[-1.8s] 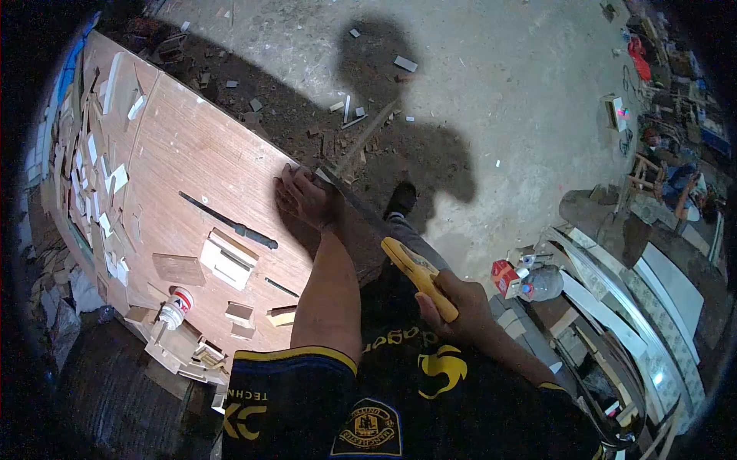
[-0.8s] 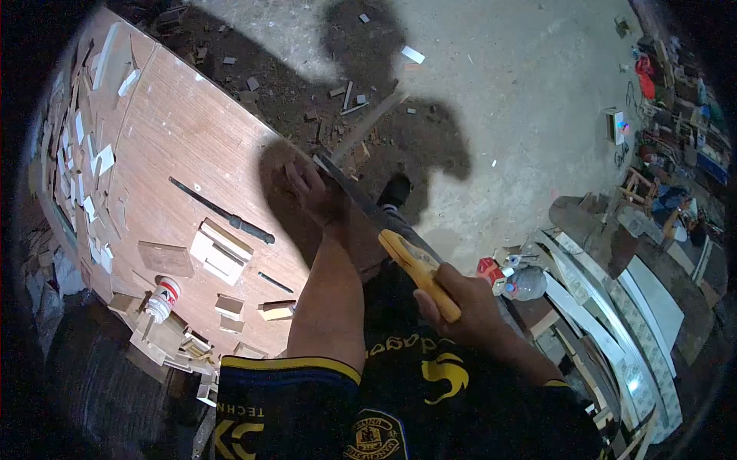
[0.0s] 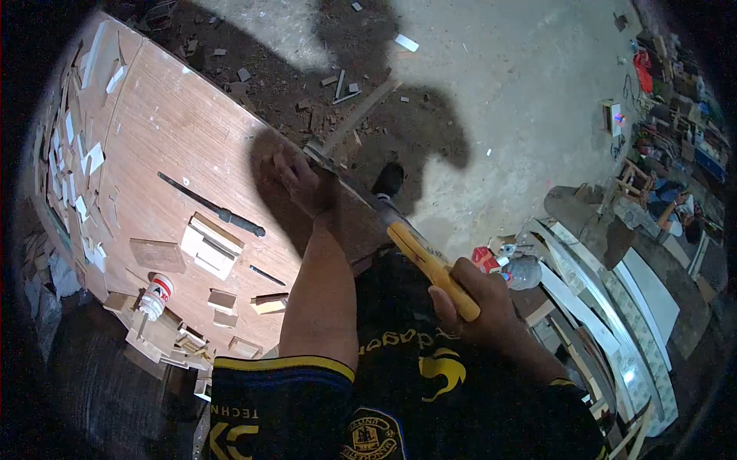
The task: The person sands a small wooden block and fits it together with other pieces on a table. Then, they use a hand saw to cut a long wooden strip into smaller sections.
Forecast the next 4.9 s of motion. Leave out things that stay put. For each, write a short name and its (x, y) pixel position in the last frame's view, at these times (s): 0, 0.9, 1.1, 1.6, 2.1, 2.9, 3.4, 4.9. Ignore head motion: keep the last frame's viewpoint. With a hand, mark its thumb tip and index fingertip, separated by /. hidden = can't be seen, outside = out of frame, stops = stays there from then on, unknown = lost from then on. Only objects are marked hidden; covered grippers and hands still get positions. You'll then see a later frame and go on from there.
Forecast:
hand saw with yellow handle: (396, 232) (384, 223) (384, 231) (388, 237) (396, 242) (406, 238) (405, 249) (359, 161)
long wooden strip: (355, 115) (351, 114) (353, 119) (373, 124) (368, 118) (360, 115) (360, 116) (357, 130)
left hand: (321, 152)/(294, 149) (326, 153)/(304, 154) (318, 152)/(298, 149) (298, 157)/(294, 154) (301, 155)/(294, 157) (299, 160)/(302, 164) (309, 144)/(303, 158) (303, 160)/(294, 153)
right hand: (429, 300)/(447, 287) (418, 284)/(436, 274) (414, 288)/(432, 280) (408, 295)/(424, 280) (422, 301)/(440, 288) (438, 306)/(460, 294) (440, 323)/(462, 309) (401, 200)/(406, 207)

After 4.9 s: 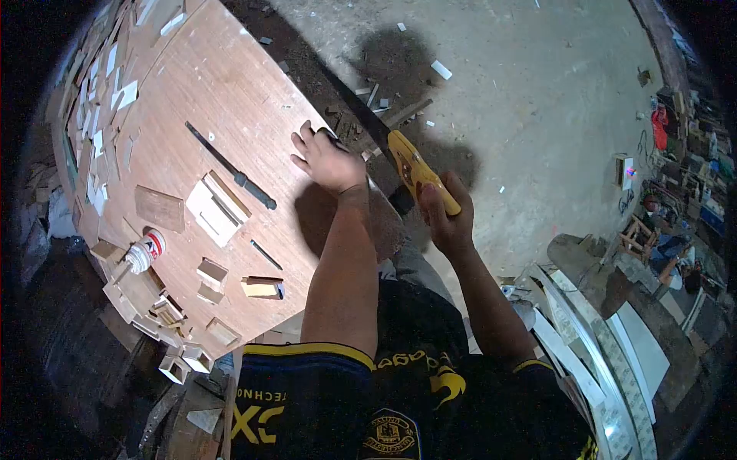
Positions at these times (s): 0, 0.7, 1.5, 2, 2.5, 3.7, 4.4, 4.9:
hand saw with yellow handle: (394, 140) (371, 163) (373, 165) (422, 242) (446, 267) (426, 239) (415, 220) (419, 212)
long wooden strip: (391, 123) (384, 126) (391, 112) (391, 113) (386, 116) (379, 115) (377, 110) (373, 109)
left hand: (334, 141)/(327, 132) (345, 140)/(315, 117) (346, 135)/(327, 131) (335, 133)/(319, 130) (334, 135)/(326, 134) (328, 131)/(326, 133) (344, 133)/(332, 130) (355, 130)/(333, 133)
right hand: (428, 184)/(430, 194) (402, 205)/(412, 211) (395, 215)/(409, 216) (443, 302)/(453, 298) (462, 330)/(475, 321) (447, 300)/(459, 298) (439, 291)/(461, 290) (448, 294)/(475, 289)

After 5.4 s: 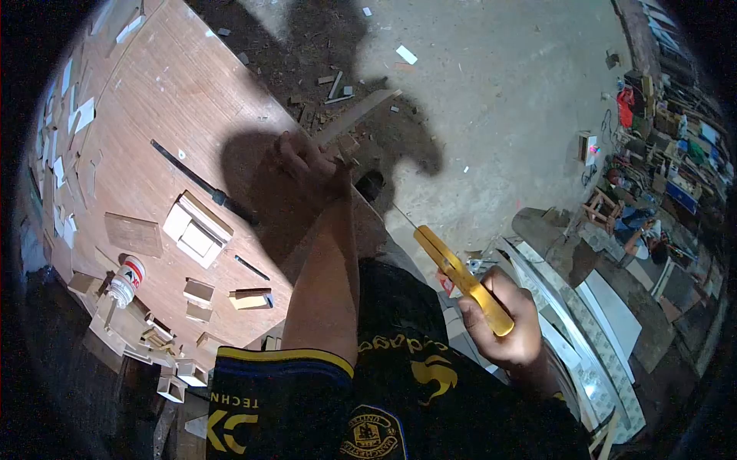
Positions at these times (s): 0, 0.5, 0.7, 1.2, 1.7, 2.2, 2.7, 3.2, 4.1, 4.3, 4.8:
hand saw with yellow handle: (420, 232) (424, 235) (429, 246) (433, 260) (436, 277) (389, 192) (372, 178) (355, 178) (416, 256) (410, 258) (409, 247)
long wooden strip: (352, 116) (349, 118) (357, 118) (374, 128) (383, 123) (362, 119) (347, 116) (346, 118) (359, 123) (361, 124) (360, 118)
left hand: (338, 142)/(305, 131) (334, 144)/(308, 133) (324, 143)/(310, 140) (309, 147)/(307, 146) (315, 146)/(310, 143) (311, 146)/(299, 140) (316, 141)/(294, 136) (307, 141)/(292, 138) (304, 143)/(297, 137) (307, 141)/(301, 139) (316, 144)/(304, 138)
right hand: (458, 309)/(480, 301) (465, 307)/(481, 290) (462, 314)/(483, 309) (458, 321)/(473, 311) (456, 333)/(468, 317) (430, 248)/(435, 258) (406, 224)/(418, 237) (382, 223)/(397, 234) (441, 318)/(454, 318) (433, 324)/(453, 314) (439, 318)/(455, 311)

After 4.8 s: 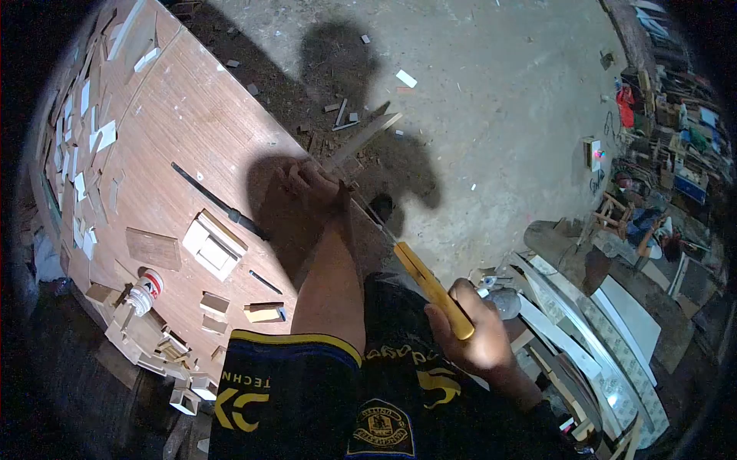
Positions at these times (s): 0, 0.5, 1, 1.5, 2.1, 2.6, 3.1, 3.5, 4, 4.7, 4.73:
hand saw with yellow handle: (400, 248) (390, 232) (386, 227) (378, 222) (380, 222) (390, 226) (401, 236) (387, 217) (403, 228) (400, 218) (400, 223)
left hand: (320, 165)/(309, 161) (328, 162)/(306, 158) (345, 160)/(302, 158) (333, 160)/(309, 163) (331, 161)/(310, 167) (351, 162)/(308, 164) (337, 157)/(309, 164) (324, 151)/(304, 161) (343, 162)/(308, 162) (334, 156)/(310, 163) (334, 157)/(311, 163)
right hand: (431, 314)/(446, 306) (422, 297)/(441, 286) (410, 282)/(430, 274) (405, 281)/(423, 273) (406, 280)/(424, 272) (423, 286)/(435, 268) (425, 285)/(442, 276) (418, 276)/(435, 272) (436, 282)/(451, 283) (433, 275)/(448, 270) (435, 277)/(449, 274)

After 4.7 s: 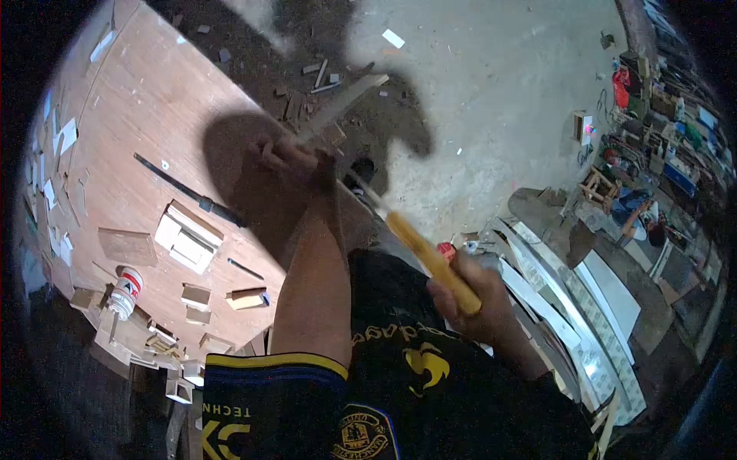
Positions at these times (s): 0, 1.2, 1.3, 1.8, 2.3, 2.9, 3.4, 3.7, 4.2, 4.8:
hand saw with yellow handle: (394, 220) (379, 208) (392, 209) (391, 208) (408, 215) (420, 222) (427, 236) (425, 242) (419, 249) (418, 256)
long wooden strip: (336, 106) (345, 106) (348, 105) (342, 107) (344, 106) (349, 112) (365, 115) (365, 118) (369, 124) (367, 124)
left hand: (314, 133)/(287, 139) (295, 139)/(287, 139) (294, 141)/(288, 139) (291, 137)/(282, 137) (295, 137)/(284, 135) (289, 140)/(286, 137) (284, 137)/(281, 137) (283, 144)/(282, 139) (293, 149)/(288, 142) (286, 148)/(285, 145)
right hand: (433, 284)/(448, 278) (419, 273)/(435, 264) (423, 276)/(441, 270) (433, 276)/(449, 268) (449, 285)/(466, 275) (459, 280)/(474, 282) (456, 293)/(470, 287) (454, 296)/(467, 293) (442, 305)/(453, 289) (441, 309)/(452, 297)

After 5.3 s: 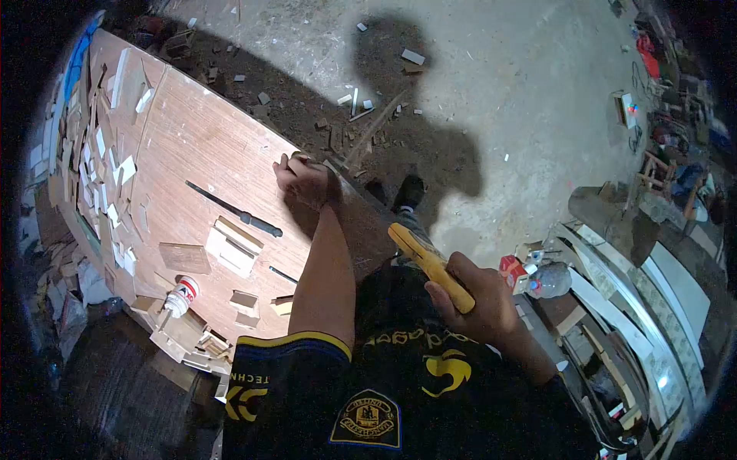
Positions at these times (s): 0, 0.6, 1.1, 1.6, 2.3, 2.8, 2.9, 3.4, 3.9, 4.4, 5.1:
hand saw with yellow handle: (397, 232) (362, 213) (348, 205) (343, 197) (363, 216) (358, 201) (357, 204) (344, 184) (360, 200) (367, 203) (356, 199)
long wooden strip: (372, 131) (353, 126) (344, 125) (344, 125) (348, 125) (345, 124) (344, 124) (338, 124) (345, 123) stops
left hand: (300, 161)/(302, 159) (305, 163)/(308, 160) (309, 155)/(305, 159) (308, 157)/(307, 159) (316, 150)/(307, 161) (320, 147)/(309, 159) (314, 145)/(308, 160) (318, 153)/(310, 160) (317, 155)/(309, 159) (316, 148)/(304, 159) (306, 163)/(307, 164)
right hand: (430, 288)/(449, 281) (401, 275)/(424, 268) (375, 263)/(399, 257) (371, 253)/(388, 231) (396, 275)/(416, 268) (396, 255)/(412, 249) (390, 256)/(407, 246) (370, 236)/(387, 227) (390, 249)/(410, 249) (402, 255)/(421, 252) (385, 249)/(406, 242)

